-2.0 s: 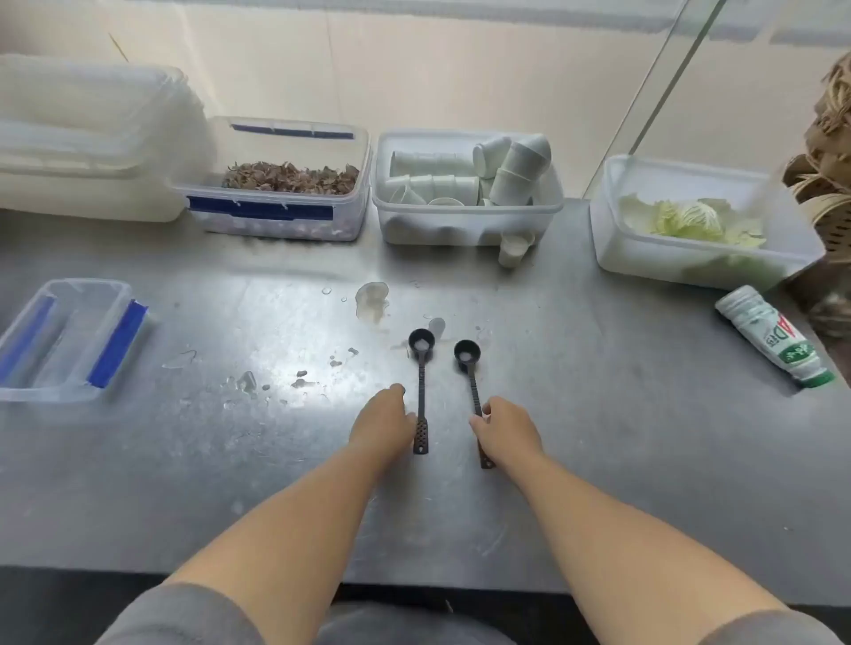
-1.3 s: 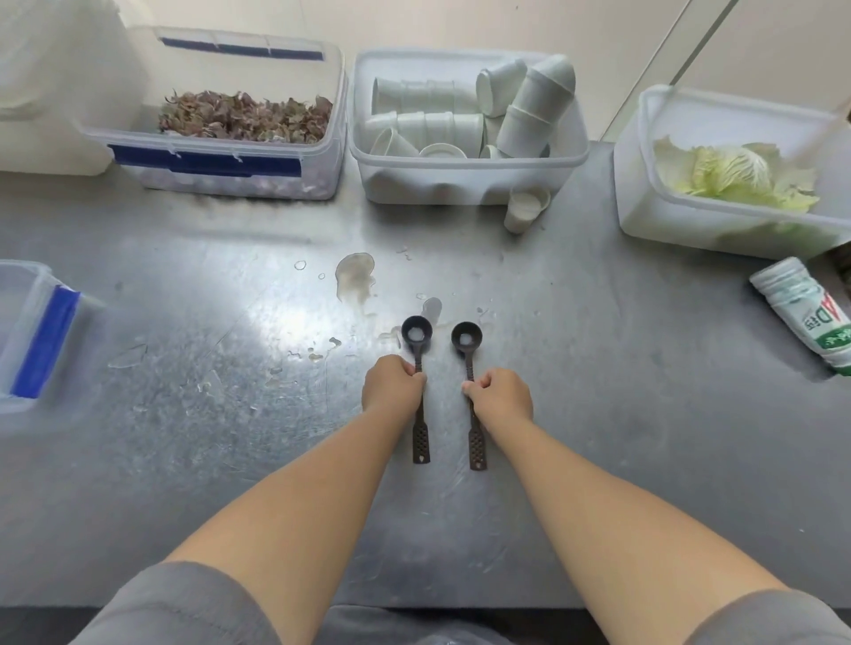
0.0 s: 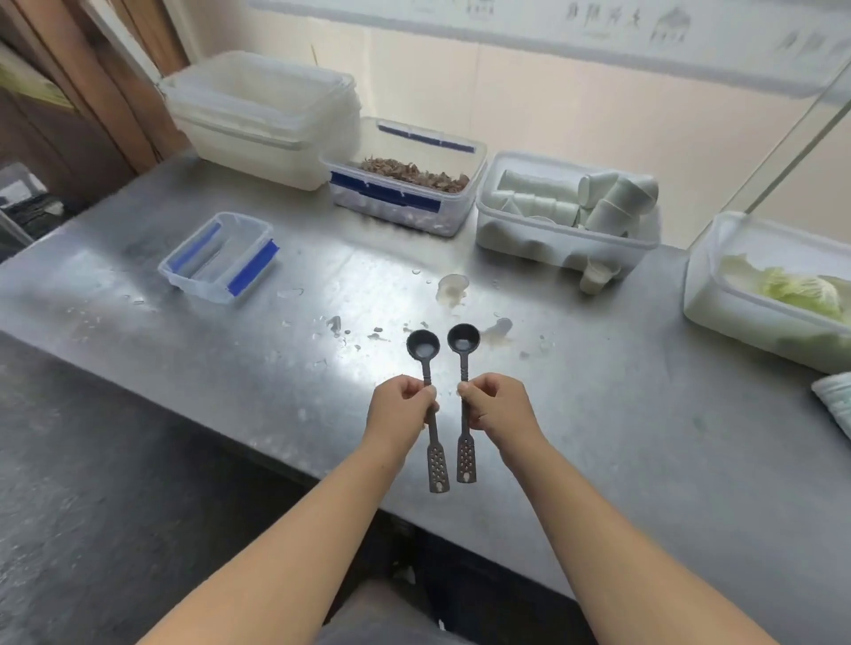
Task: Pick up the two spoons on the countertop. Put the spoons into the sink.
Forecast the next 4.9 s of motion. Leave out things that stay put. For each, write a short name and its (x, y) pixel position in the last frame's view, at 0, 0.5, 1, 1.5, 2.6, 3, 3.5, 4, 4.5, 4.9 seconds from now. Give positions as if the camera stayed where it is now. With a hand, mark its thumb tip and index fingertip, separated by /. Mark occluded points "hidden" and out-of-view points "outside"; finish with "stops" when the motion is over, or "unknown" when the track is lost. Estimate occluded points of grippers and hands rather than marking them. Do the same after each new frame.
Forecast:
dark long-handled measuring spoon: (429, 410) (67, 555) outside hidden hidden hidden hidden hidden hidden hidden
dark long-handled measuring spoon: (465, 403) (129, 510) outside hidden hidden hidden hidden hidden hidden hidden
left hand: (430, 390)/(432, 400) (61, 523)/(74, 532) outside unknown
right hand: (460, 388)/(464, 401) (112, 488)/(134, 503) outside unknown

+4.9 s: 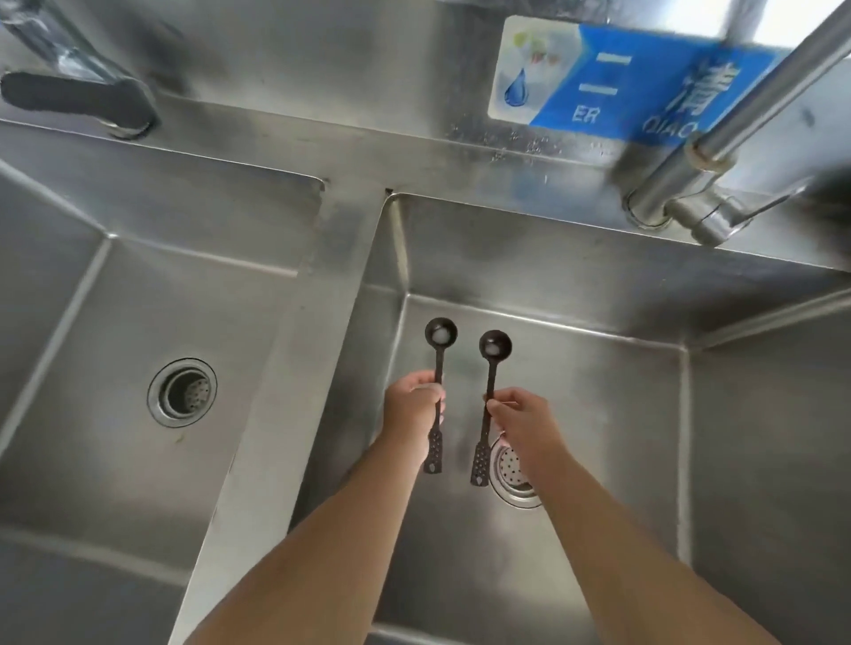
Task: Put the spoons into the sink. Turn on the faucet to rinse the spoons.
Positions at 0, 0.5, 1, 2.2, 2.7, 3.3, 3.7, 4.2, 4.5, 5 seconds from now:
dark long-handled measuring spoon: (437, 394) (446, 377) (449, 365) stops
dark long-handled measuring spoon: (488, 406) (490, 385) (489, 379) (484, 368) stops
steel faucet lever handle: (751, 213) (751, 213) (751, 213) (751, 213) (752, 212) (753, 211) (778, 219) (785, 217) (789, 216) (797, 214)
left hand: (438, 399)/(447, 384) (444, 377)/(448, 365) (448, 359)/(448, 363) (443, 351)/(435, 360) (498, 306)/(492, 305) (593, 215)/(569, 165) (573, 222)/(566, 164) (557, 225)/(556, 175) (556, 228)/(560, 175) (567, 214)/(568, 168)
right hand: (490, 407)/(484, 408) (496, 385)/(491, 387) (493, 373)/(492, 381) (489, 361)/(494, 381) (593, 322)/(593, 334) (695, 223)/(708, 212) (708, 222)/(726, 223) (721, 222)/(716, 224) (715, 229)/(698, 214) (722, 215)/(716, 221)

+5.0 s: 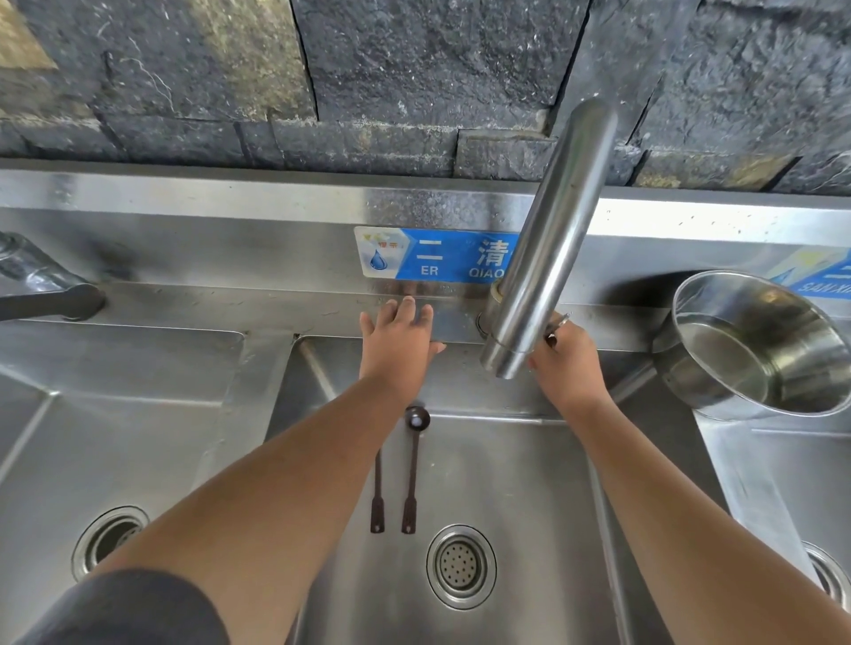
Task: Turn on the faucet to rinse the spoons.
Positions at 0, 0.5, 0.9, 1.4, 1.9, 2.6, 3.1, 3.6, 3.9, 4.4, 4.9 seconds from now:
dark long-handled measuring spoon: (414, 469) (414, 469) (414, 469) (414, 469) (412, 463) (409, 506) (407, 577) outside outside outside outside
left hand: (430, 338)/(428, 304) (431, 337)/(428, 311) (430, 376)/(417, 353) (410, 472)/(404, 460) (413, 482)/(410, 484) (414, 519)/(411, 535) (395, 594)/(414, 588) outside outside outside outside
right hand: (529, 328)/(521, 334) (525, 326)/(522, 318) (519, 373)/(537, 354) (428, 461)/(434, 458) (416, 458)/(420, 465) (418, 491)/(417, 511) (426, 564)/(413, 583) (414, 638)/outside (433, 565)/(431, 541) (415, 538)/(411, 543) (427, 514)/(412, 521)

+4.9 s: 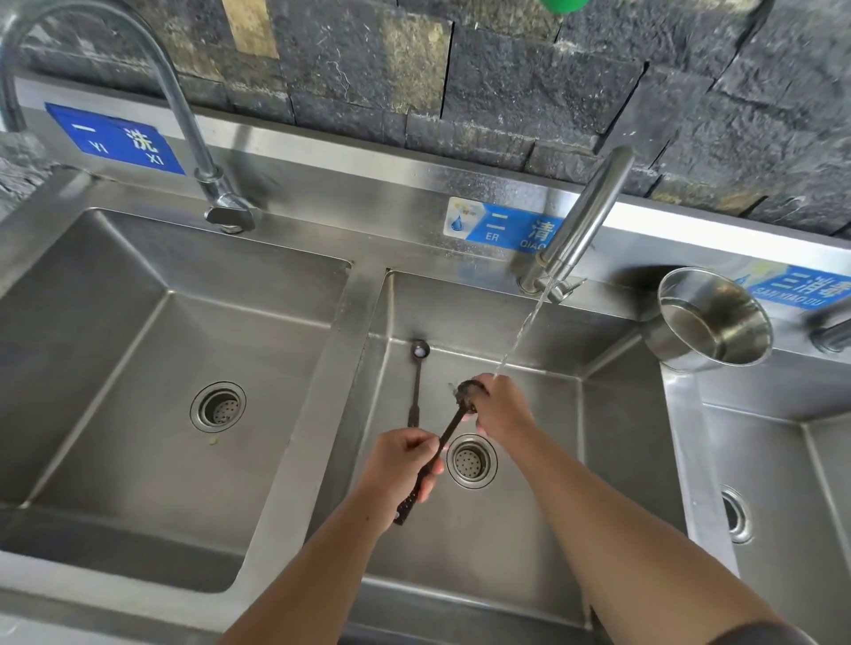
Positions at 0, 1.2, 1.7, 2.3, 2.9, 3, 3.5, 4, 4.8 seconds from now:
dark long-handled measuring spoon: (436, 452) (439, 456) (455, 449) (471, 445) (466, 428) (476, 426) (469, 426) (484, 403) (509, 365)
left hand: (434, 445)/(445, 455) (440, 449)/(453, 460) (456, 442)/(472, 452) (482, 441)/(479, 451) (473, 424)/(485, 430) (481, 423)/(489, 429) (473, 421)/(486, 426) (491, 389)/(508, 396) (501, 403)/(513, 412)
right hand: (475, 392)/(464, 395) (486, 394)/(468, 390) (503, 386)/(483, 383) (503, 348)/(481, 363) (476, 372)/(478, 364) (482, 360)/(483, 363) (469, 367)/(478, 355) (510, 315)/(489, 320) (529, 272)/(510, 275)

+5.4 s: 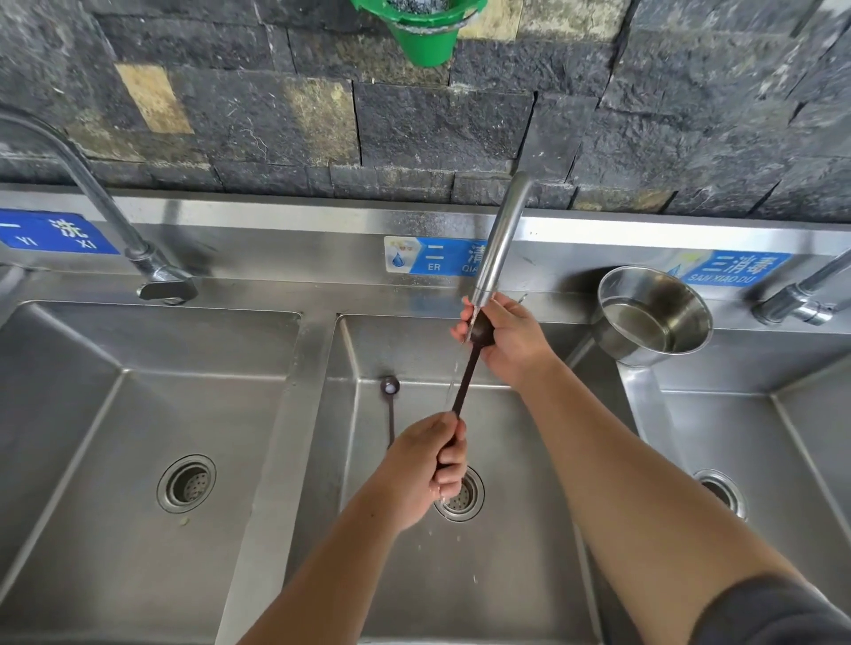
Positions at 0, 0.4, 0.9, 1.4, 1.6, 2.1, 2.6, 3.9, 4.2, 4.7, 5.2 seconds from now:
dark long-handled measuring spoon: (460, 398) (439, 428) (446, 420) (430, 481) (429, 486) (438, 494) (492, 492) (525, 483) (527, 463) (538, 435) (535, 429)
left hand: (458, 421)/(461, 440) (454, 371)/(462, 387) (445, 426)/(453, 448) (435, 494)/(447, 473) (431, 488)/(448, 480) (439, 496)/(456, 487) (486, 511)/(499, 498) (525, 516)/(525, 511) (522, 494)/(525, 491) (533, 466)/(530, 465) (535, 462)/(523, 463)
right hand: (476, 299)/(466, 302) (446, 321)/(431, 336) (469, 318)/(442, 339) (446, 386)/(426, 391) (449, 392)/(427, 395) (464, 412)/(440, 405) (489, 403)/(487, 406) (526, 475)/(522, 477) (531, 459)/(531, 468) (540, 431)/(541, 439) (539, 423)/(539, 434)

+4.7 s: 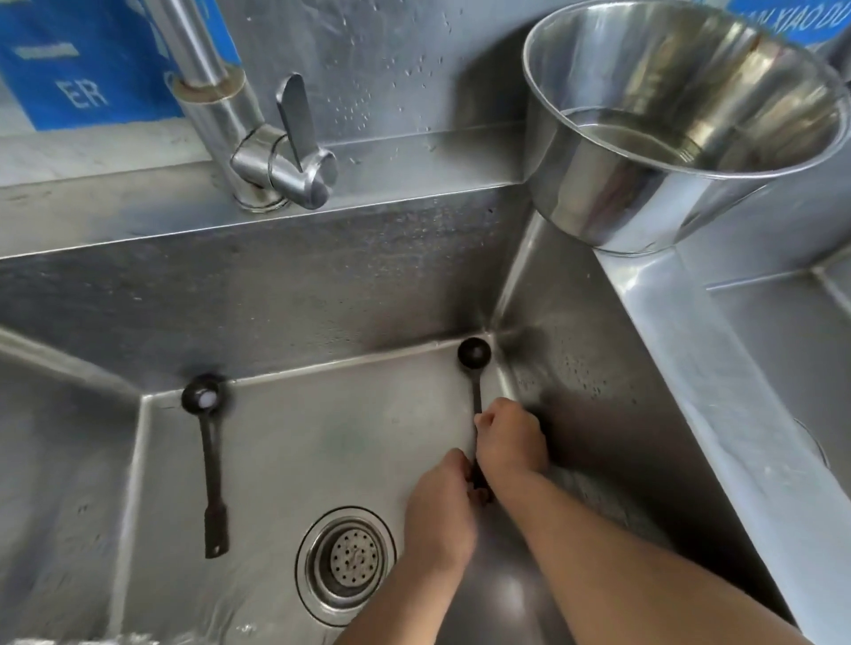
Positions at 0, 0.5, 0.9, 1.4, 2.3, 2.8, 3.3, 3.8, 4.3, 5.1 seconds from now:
dark long-handled measuring spoon: (210, 464) (210, 464) (210, 464) (210, 464) (206, 458) (223, 461) (212, 515) outside outside outside
dark long-handled measuring spoon: (479, 419) (474, 407) (473, 409) (470, 401) stops
left hand: (475, 481)/(470, 481) (479, 471)/(459, 479) (467, 489)/(456, 495) (297, 561)/(304, 557) (174, 519)/(177, 535) (204, 507)/(217, 517) (173, 567)/(183, 559) outside outside outside
right hand: (481, 411)/(485, 423) (477, 398)/(482, 416) (481, 404)/(486, 423) (346, 471)/(347, 482) (204, 465)/(208, 470) (211, 467)/(206, 477) (196, 504)/(191, 520) (194, 613)/(196, 599) (188, 641)/outside outside

